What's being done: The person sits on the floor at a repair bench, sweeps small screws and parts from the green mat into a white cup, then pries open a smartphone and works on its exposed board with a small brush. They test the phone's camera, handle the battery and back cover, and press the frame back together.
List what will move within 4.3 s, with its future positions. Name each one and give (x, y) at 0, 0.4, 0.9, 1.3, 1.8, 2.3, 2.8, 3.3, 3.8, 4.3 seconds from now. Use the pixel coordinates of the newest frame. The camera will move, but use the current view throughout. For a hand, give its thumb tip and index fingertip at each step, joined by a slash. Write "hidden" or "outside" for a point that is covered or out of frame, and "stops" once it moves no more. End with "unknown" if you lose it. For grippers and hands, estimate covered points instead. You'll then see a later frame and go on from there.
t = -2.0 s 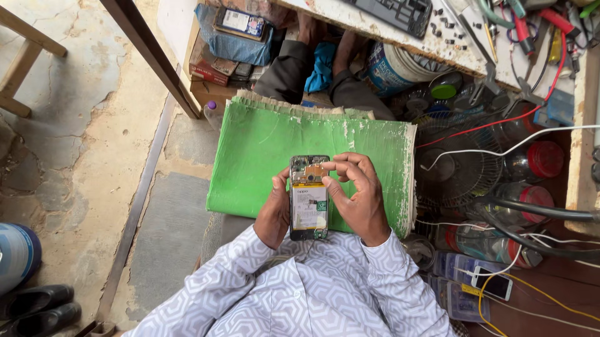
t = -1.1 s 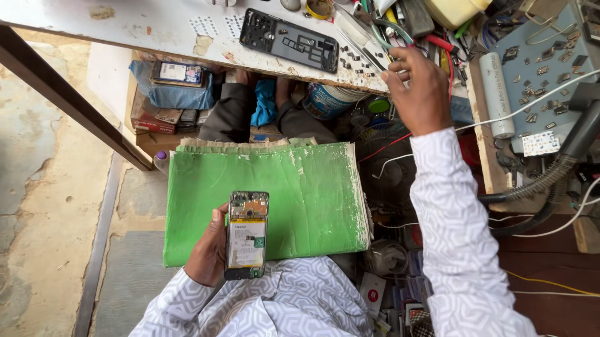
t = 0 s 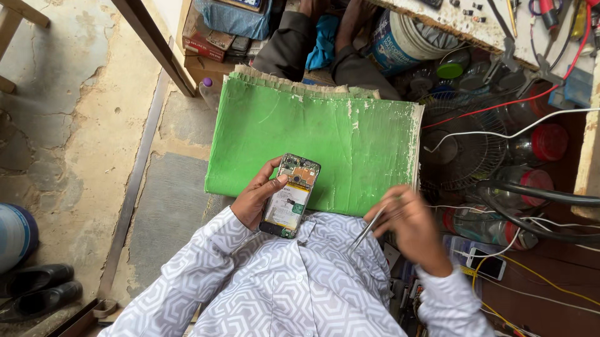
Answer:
opened smartphone with exposed board and battery: (290, 196) (301, 193) (305, 193) (305, 193) (307, 192) (310, 192) (312, 192) (316, 190) stops
metal tweezers: (367, 230) (365, 179) (356, 166) (355, 169) (356, 169) (360, 168) (359, 168) (371, 193) (409, 191) outside
tiny black camera module with copper connector: (302, 162) (312, 160) (315, 161) (315, 161) (316, 161) (319, 161) (320, 162) (336, 167) (374, 159) hidden
tiny black camera module with flex tab: (291, 201) (300, 198) (305, 198) (305, 197) (306, 198) (308, 197) (310, 197) (314, 196) stops
left hand: (283, 178)/(288, 160) (300, 172)/(302, 162) (308, 169)/(310, 165) (309, 166)/(311, 167) (311, 165)/(312, 168) (313, 164)/(314, 167) (316, 165)/(317, 169) (318, 169)/(318, 166) stops
right hand: (391, 197)/(384, 197) (370, 181)/(368, 173) (344, 167)/(354, 160) (343, 171)/(353, 163) (346, 170)/(354, 163) (349, 170)/(357, 163) (352, 169)/(358, 162) (362, 189)/(372, 188) (396, 184)/(408, 185) outside

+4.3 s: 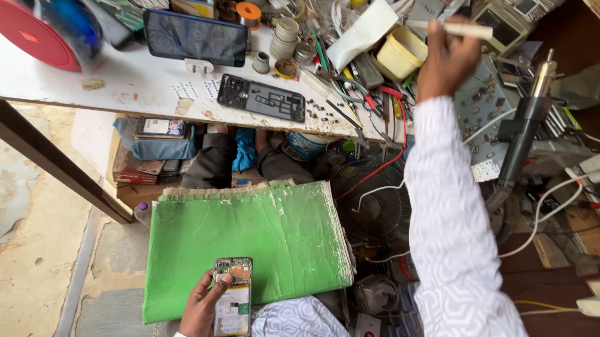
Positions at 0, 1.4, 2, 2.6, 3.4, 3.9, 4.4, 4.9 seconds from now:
opened smartphone with exposed board and battery: (232, 297) (230, 299) (231, 295) (246, 279) (244, 280) (246, 279) (250, 274) (251, 276)
metal tweezers: (450, 28) (325, 88) (315, 118) stops
tiny black camera module with flex tab: (234, 304) (233, 301) (239, 292) (246, 281) (247, 282) (256, 273) (261, 272) (261, 272)
left hand: (226, 276)/(230, 265) (221, 279)/(223, 267) (220, 296)/(219, 265) (237, 291)/(231, 250) (238, 296)/(214, 242) (255, 290)/(251, 268) (261, 280)/(258, 271) (260, 281)/(258, 272)
right hand: (434, 12)/(455, 7) (354, 99)/(353, 85) (342, 107)/(341, 96) (253, 287)/(249, 273) (253, 286)/(251, 276) (261, 279)/(260, 269) (266, 275)/(264, 265) (268, 276)/(266, 265)

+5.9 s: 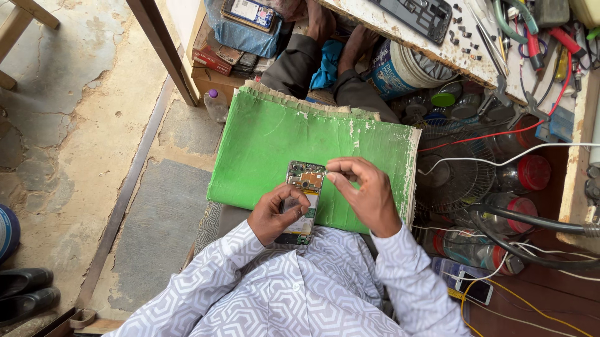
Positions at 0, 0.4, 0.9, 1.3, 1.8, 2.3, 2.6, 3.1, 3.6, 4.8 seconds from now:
opened smartphone with exposed board and battery: (300, 203) (301, 203) (302, 206) (305, 208) (308, 209) stops
tiny black camera module with flex tab: (325, 173) (313, 170) (312, 171) (314, 173) (317, 175) (320, 176) (320, 176) (320, 175) (318, 173) (322, 206)
left hand: (303, 210)/(305, 207) (303, 213)/(309, 209) (304, 214)/(308, 210) (306, 216)/(309, 212) (308, 219)/(313, 214) (309, 219)/(314, 214) (309, 219)/(314, 214) (307, 218)/(314, 214) (309, 218)/(313, 213) (319, 210)/(322, 210)
right hand: (333, 176)/(332, 169) (319, 169)/(319, 164) (320, 168)/(312, 149) (322, 177)/(311, 148) (322, 178)/(317, 151) (327, 179)/(323, 151) (326, 179)/(323, 150) (327, 177)/(322, 152) (324, 176)/(322, 167) (331, 212)/(336, 199)

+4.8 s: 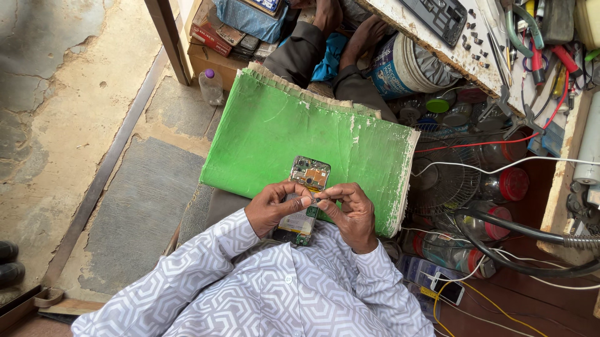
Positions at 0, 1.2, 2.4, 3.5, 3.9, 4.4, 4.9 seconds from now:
tiny black camera module with flex tab: (314, 197) (316, 166) (317, 167) (320, 172) stops
left hand: (310, 200)/(313, 201) (313, 208)/(310, 208) (313, 208)/(310, 209) (314, 214)/(312, 213) (314, 215)/(312, 214) stops
right hand: (322, 203)/(328, 191) (320, 170)/(320, 160) (322, 168)/(321, 145) (324, 175)/(329, 150) (324, 176)/(329, 152) (324, 177)/(330, 155) (327, 176)/(334, 154)

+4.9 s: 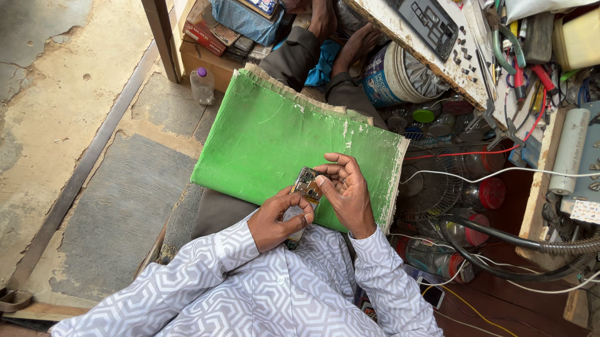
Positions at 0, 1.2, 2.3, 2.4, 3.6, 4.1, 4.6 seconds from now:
right hand: (320, 179)/(327, 156) (323, 182)/(333, 158) (328, 182)/(329, 164) (329, 183)/(327, 168) (328, 185)/(331, 177) stops

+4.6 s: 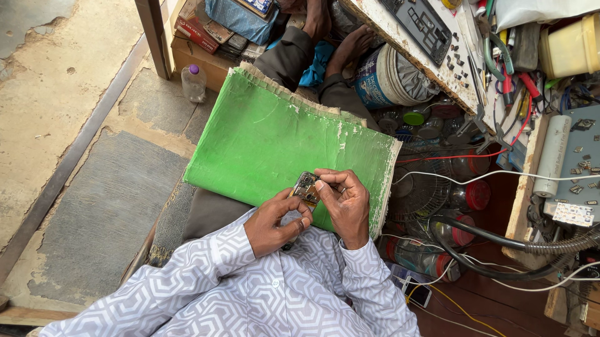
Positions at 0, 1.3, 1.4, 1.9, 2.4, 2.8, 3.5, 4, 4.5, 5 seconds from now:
tiny black camera module with flex tab: (314, 179) (315, 178) (315, 178) (312, 177) (313, 178) (313, 178) (313, 181) (316, 182) (313, 182) (303, 166)
left hand: (305, 224)/(306, 221) (304, 213)/(309, 208) (304, 209)/(309, 205) (302, 207)/(306, 203) (300, 217)/(308, 210) (297, 220)/(304, 215) (296, 225)/(305, 218) (296, 224)/(308, 218) (295, 220)/(305, 213) (293, 214)/(296, 202)
right hand: (320, 184)/(323, 178) (321, 182)/(324, 178) (322, 182)/(325, 177) (318, 181)/(318, 176) (318, 182)/(319, 177) (318, 183)/(320, 177) (317, 187)/(333, 163) (324, 183)/(334, 159) (323, 179)/(331, 154) (290, 223)/(323, 185)

